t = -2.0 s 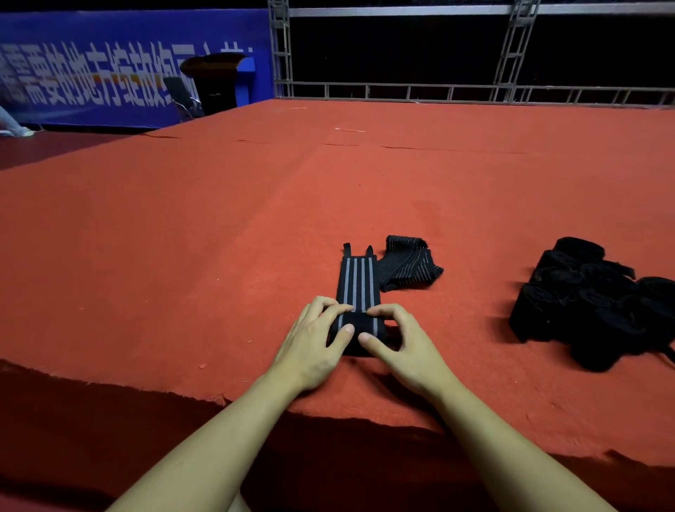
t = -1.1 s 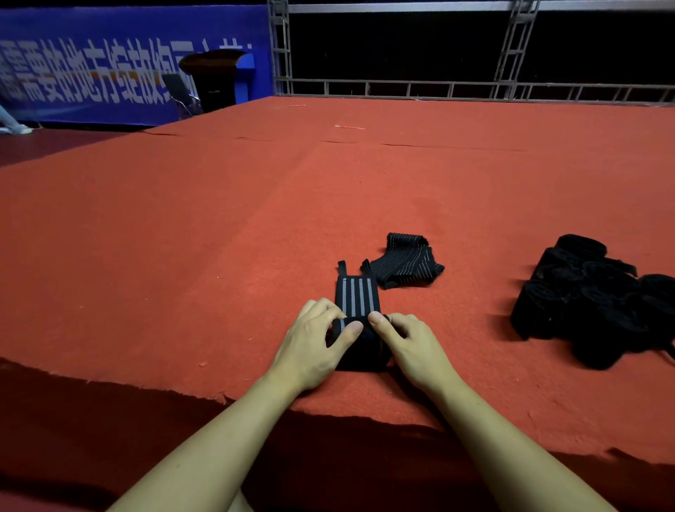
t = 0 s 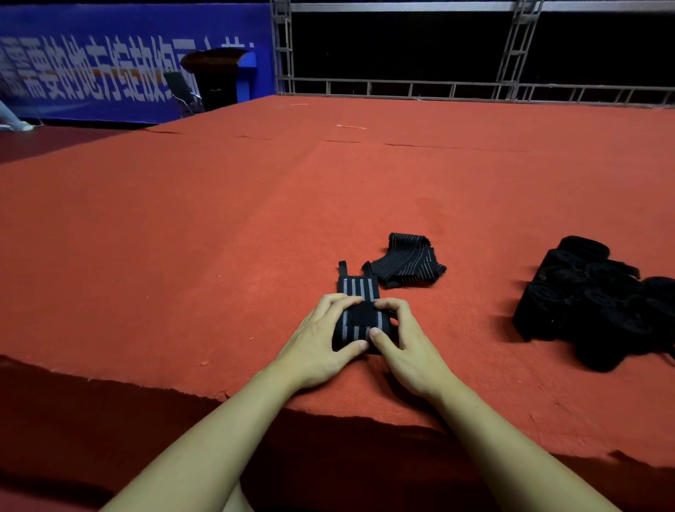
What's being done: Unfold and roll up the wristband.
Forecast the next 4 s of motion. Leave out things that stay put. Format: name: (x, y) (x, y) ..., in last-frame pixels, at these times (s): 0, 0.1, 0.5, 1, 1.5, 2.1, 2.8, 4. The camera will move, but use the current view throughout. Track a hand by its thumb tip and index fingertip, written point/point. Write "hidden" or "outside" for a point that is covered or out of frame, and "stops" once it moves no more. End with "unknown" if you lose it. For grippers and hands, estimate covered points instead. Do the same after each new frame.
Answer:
black wrap with wide grey stripes: (361, 316) (360, 315) (359, 322) (362, 344) (359, 330) (380, 320) (427, 301) (536, 268)
left hand: (367, 343)/(361, 298) (367, 342)/(360, 297) (364, 327)/(356, 306) (351, 319)/(355, 312) (351, 317)/(352, 298) (367, 293)/(368, 283) (383, 275)/(390, 290) (409, 303)/(387, 285)
right hand: (373, 331)/(374, 306) (375, 333)/(373, 305) (379, 322)/(371, 308) (378, 312)/(367, 334) (353, 354)/(365, 303) (382, 307)/(379, 314) (411, 294)/(430, 272) (407, 268)/(412, 276)

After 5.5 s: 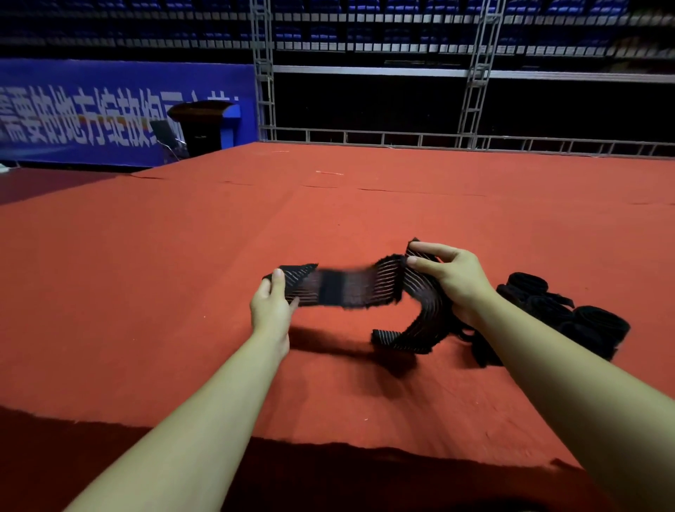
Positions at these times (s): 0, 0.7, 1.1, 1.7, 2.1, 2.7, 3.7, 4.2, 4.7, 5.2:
black wristband with thin stripes: (430, 306) (419, 315) (413, 308) (393, 276) (416, 289) (433, 302) (401, 344) (346, 366) (345, 386) (336, 386)
black wristband with thin stripes: (335, 287) (318, 329) (282, 328) (311, 338) (310, 339) (311, 341) (319, 350) (319, 350) (319, 350) (303, 344)
left hand: (278, 272)/(291, 280) (380, 300)/(374, 296) (340, 290)/(319, 277) (379, 323)/(377, 326) (369, 347)/(364, 368) (393, 351)/(376, 351) (319, 337)/(324, 337) (237, 349)/(235, 351) (304, 350)/(294, 338) (322, 366)/(295, 337)
right hand: (407, 262)/(408, 248) (399, 286)/(396, 270) (421, 270)/(432, 247) (411, 220)/(439, 198) (450, 244)/(491, 230) (454, 251)/(491, 235) (474, 276)/(492, 267) (453, 354)/(455, 350) (382, 356)/(392, 353) (355, 338)/(364, 342)

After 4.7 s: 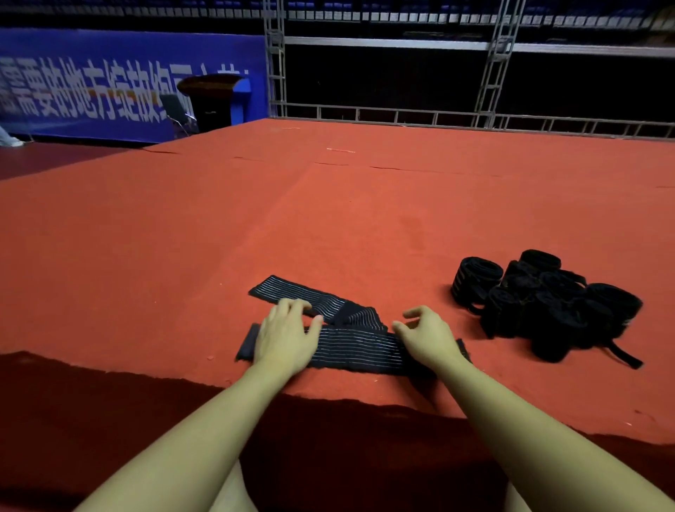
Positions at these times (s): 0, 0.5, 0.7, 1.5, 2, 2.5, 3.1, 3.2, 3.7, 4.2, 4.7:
black wristband with thin stripes: (325, 306) (320, 302) (334, 286) (372, 258) (366, 262) (344, 329) (350, 351) (348, 353) (351, 353) (353, 350) (354, 342)
left hand: (318, 315)/(308, 304) (335, 330)/(309, 304) (335, 332)/(310, 306) (351, 268)/(356, 276) (283, 270)/(288, 275) (238, 298)/(240, 306) (253, 330)/(248, 340) (251, 330)/(248, 340) (263, 311)/(240, 333) (260, 305)/(243, 332) (259, 302)/(244, 331)
right hand: (392, 323)/(402, 322) (366, 307)/(375, 311) (388, 281)/(388, 287) (379, 258)/(371, 253) (406, 248)/(403, 246) (444, 291)/(444, 295) (464, 335)/(465, 330) (459, 340)/(461, 335) (449, 336)/(456, 358) (446, 339)/(460, 355) (448, 330)/(460, 349)

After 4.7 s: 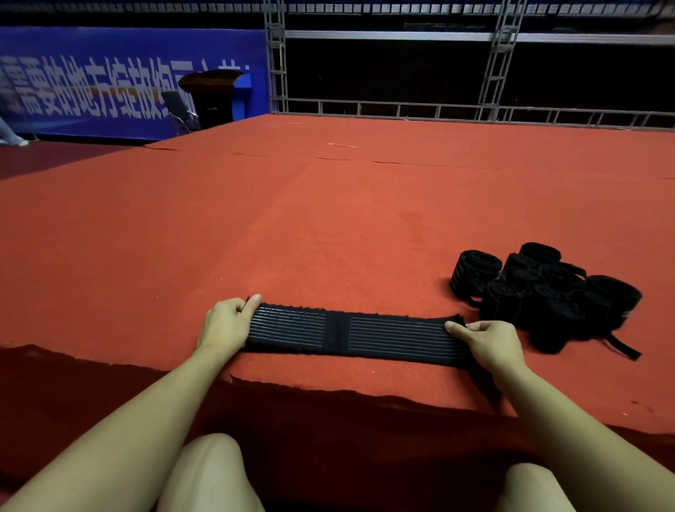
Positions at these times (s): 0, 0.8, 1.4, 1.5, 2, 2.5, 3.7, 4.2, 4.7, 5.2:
black wristband with thin stripes: (346, 334) (349, 340) (378, 242) (373, 268) (373, 282) stops
left hand: (257, 296)/(243, 324) (284, 261)/(281, 266) (381, 214)/(372, 177) (371, 226)/(366, 200) (370, 321)/(371, 323) (379, 332)/(375, 329) (378, 327)/(375, 324) (374, 322)/(372, 322) (373, 324)/(373, 321) (373, 322)/(373, 315)
right hand: (445, 323)/(457, 341) (432, 322)/(423, 320) (400, 302)/(403, 307) (396, 311)/(400, 317) (392, 325)/(392, 329) (389, 332)/(390, 332) (390, 326)/(386, 324) (392, 325)/(389, 319) (390, 321)/(389, 321) (387, 328)/(385, 315)

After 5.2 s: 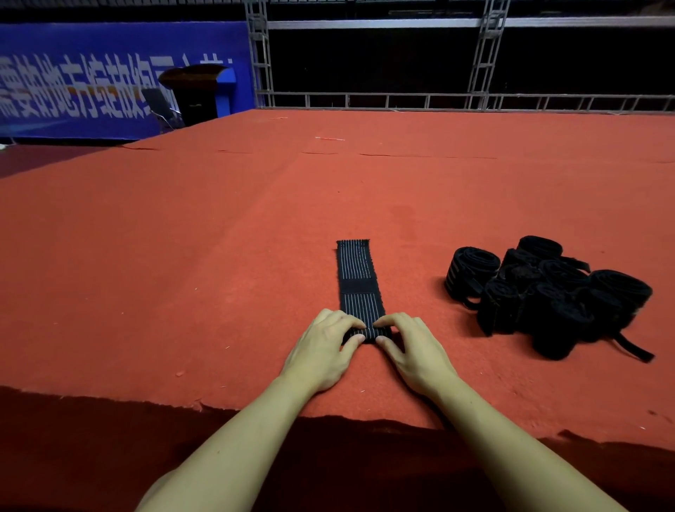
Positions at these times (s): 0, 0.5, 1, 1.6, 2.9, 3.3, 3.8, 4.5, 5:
black wristband with thin stripes: (359, 289) (359, 294) (359, 294) (360, 294) (360, 303) (362, 314) (363, 312) stops

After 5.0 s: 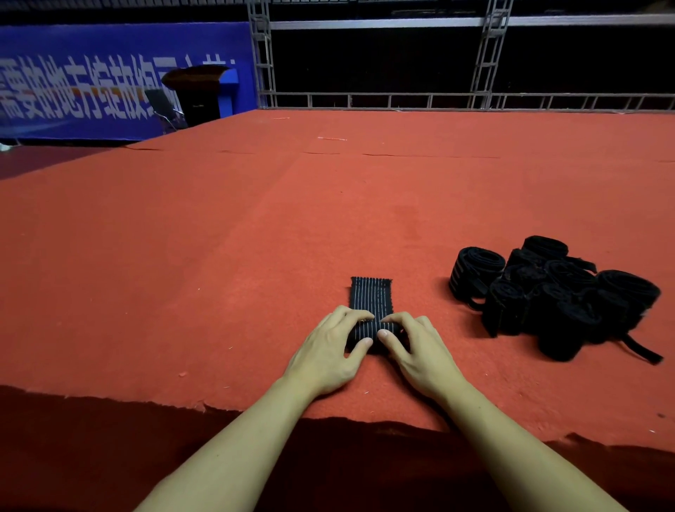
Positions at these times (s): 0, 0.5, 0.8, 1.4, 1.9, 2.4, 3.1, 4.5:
black wristband with thin stripes: (371, 316) (375, 322) (375, 323) (374, 323) (376, 339) (375, 336) (375, 334) (420, 310)
left hand: (370, 340)/(372, 317) (370, 331)/(373, 322) (372, 345)/(374, 321) (371, 334)/(372, 318) (370, 335)/(371, 322) (374, 341)/(373, 316) (362, 324)/(363, 328) (368, 322)/(362, 318)
right hand: (381, 332)/(381, 325) (386, 324)/(387, 338) (388, 324)/(388, 321) (383, 338)/(383, 322) (383, 333)/(380, 335) (379, 344)/(381, 326) (376, 350)/(382, 313) (423, 314)/(434, 293)

